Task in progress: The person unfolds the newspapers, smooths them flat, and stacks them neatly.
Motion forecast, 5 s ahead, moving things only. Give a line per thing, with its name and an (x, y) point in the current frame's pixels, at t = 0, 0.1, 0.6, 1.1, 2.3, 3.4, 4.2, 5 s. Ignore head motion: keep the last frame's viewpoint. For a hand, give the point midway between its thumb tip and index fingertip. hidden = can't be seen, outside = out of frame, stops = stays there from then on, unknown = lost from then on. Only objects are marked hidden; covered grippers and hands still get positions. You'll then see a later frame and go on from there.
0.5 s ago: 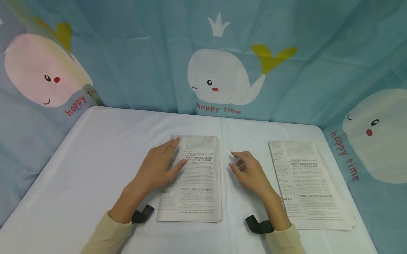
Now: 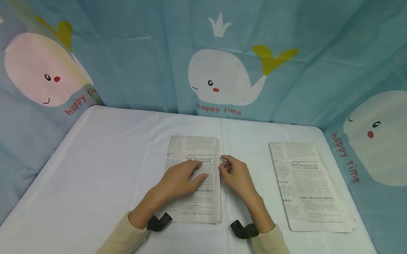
newspaper with red masthead: (191, 179) (191, 179) (190, 178) (193, 179) (192, 199) (199, 205) (203, 204) (203, 202)
left hand: (199, 170) (200, 171) (205, 173) (200, 179) (131, 192) (137, 198) (141, 190) (137, 183)
right hand: (216, 164) (216, 165) (210, 164) (208, 164) (244, 189) (252, 202) (258, 201) (260, 195)

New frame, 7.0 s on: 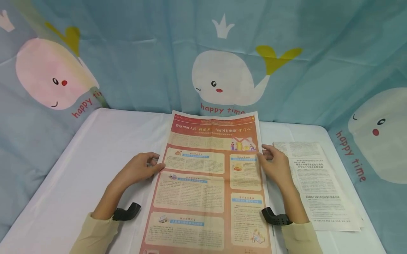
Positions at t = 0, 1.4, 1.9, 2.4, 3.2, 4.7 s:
left hand: (157, 163) (157, 177) (156, 176) (159, 174) (168, 178) (168, 177)
right hand: (258, 150) (179, 170) (166, 176) (162, 178) (164, 178) (176, 173)

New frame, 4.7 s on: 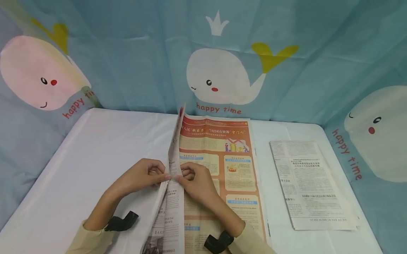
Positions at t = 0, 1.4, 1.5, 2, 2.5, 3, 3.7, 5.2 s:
newspaper with red masthead: (209, 182) (196, 181) (196, 181) (193, 182) (196, 183) (191, 182) (192, 182) (177, 181)
left hand: (163, 179) (139, 179) (138, 180) (131, 179) (120, 179) (96, 178) (66, 179) (49, 184)
right hand: (171, 174) (231, 172) (234, 174) (246, 171) (259, 168) (271, 170) (301, 170) (288, 181)

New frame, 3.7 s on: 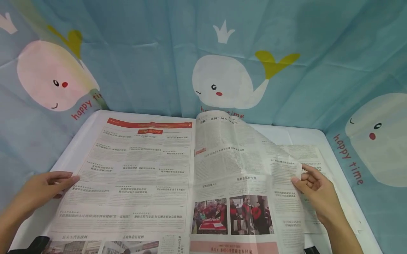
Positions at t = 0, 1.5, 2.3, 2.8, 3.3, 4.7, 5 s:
newspaper with red masthead: (188, 183) (174, 181) stops
left hand: (65, 179) (49, 183) (51, 179) (77, 164) (113, 153) (153, 159) (155, 160)
right hand: (295, 173) (283, 183) (284, 186) (293, 175) (318, 161) (333, 180) (332, 182)

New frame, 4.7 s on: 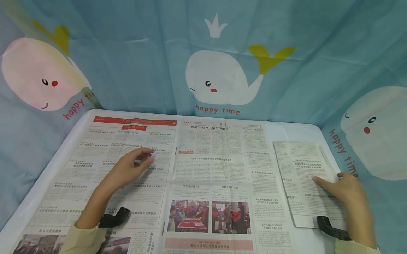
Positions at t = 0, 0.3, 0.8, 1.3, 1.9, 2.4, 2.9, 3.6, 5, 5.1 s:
newspaper with red masthead: (312, 183) (311, 184) (305, 184) (296, 184) (275, 179) (253, 179) (233, 182) (211, 194) (208, 206) (207, 206)
left hand: (148, 156) (150, 158) (153, 161) (155, 162) (161, 166) (168, 166) (181, 168) (207, 185) (203, 195) (201, 196)
right hand: (328, 178) (327, 180) (324, 177) (315, 169) (290, 161) (271, 163) (251, 166) (231, 180) (217, 195) (218, 196)

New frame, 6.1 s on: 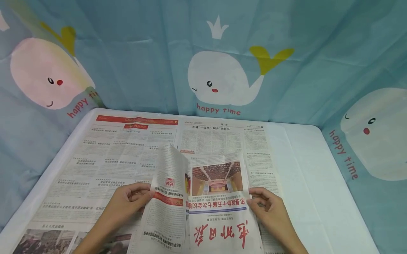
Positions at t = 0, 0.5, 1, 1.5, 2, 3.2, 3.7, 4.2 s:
newspaper with red masthead: (197, 203) (200, 206) (205, 206) (205, 206) (205, 209) (209, 210) (214, 197) (216, 189)
left hand: (149, 191) (139, 190) (144, 197) (144, 195) (142, 201) (149, 201) (145, 188) (146, 177)
right hand: (243, 198) (255, 202) (261, 203) (261, 204) (262, 206) (276, 203) (281, 191) (278, 176)

